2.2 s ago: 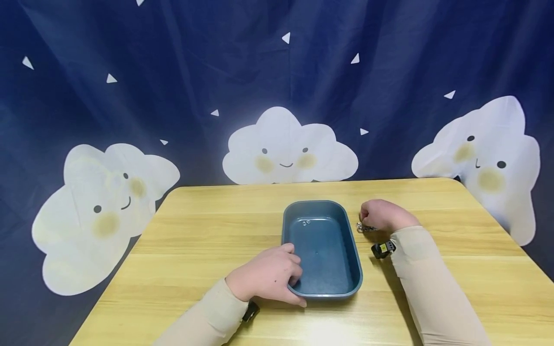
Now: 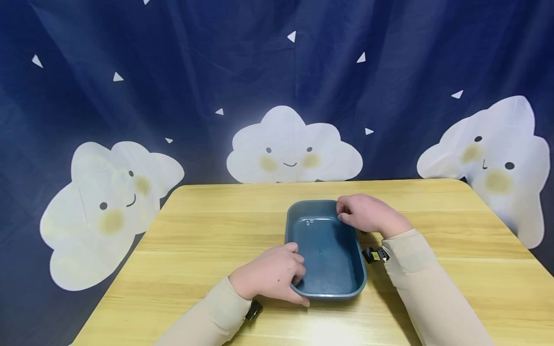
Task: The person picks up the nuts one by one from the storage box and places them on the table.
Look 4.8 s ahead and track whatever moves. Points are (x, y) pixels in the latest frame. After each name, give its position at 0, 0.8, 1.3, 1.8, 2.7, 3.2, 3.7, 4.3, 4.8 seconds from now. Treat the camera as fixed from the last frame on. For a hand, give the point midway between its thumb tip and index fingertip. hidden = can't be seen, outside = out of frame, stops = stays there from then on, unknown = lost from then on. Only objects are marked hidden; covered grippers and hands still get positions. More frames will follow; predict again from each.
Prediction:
small silver nut: (312, 222) (312, 222) (312, 222) (314, 228) (318, 238) (321, 240) (322, 242) (322, 240) (326, 225)
right hand: (340, 216) (325, 217) (311, 221) (311, 229) (320, 239) (322, 242) (324, 244) (324, 242) (326, 228)

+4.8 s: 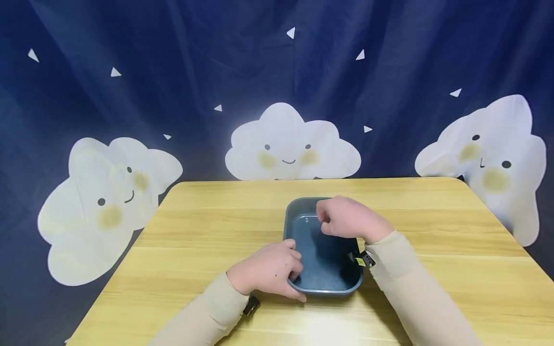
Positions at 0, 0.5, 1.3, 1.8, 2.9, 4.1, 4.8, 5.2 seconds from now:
small silver nut: (324, 222) (346, 209) (365, 213) (367, 219) hidden hidden hidden hidden
right hand: (324, 225) (348, 211) (368, 215) (371, 220) (353, 208) (309, 221) (302, 232) (303, 233)

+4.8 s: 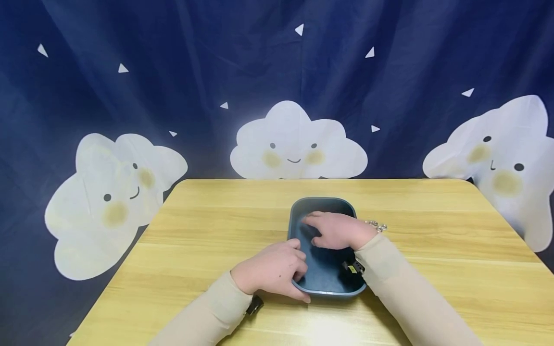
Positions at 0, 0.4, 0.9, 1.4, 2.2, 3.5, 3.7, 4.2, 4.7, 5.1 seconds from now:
small silver nut: (308, 223) (306, 224) (309, 226) (322, 239) (324, 238) (357, 215) (358, 215) (373, 215) (380, 216) (378, 219)
right hand: (306, 232) (308, 233) (313, 234) (324, 239) (328, 238) (361, 216) (362, 216) (376, 215) (384, 218) (382, 220)

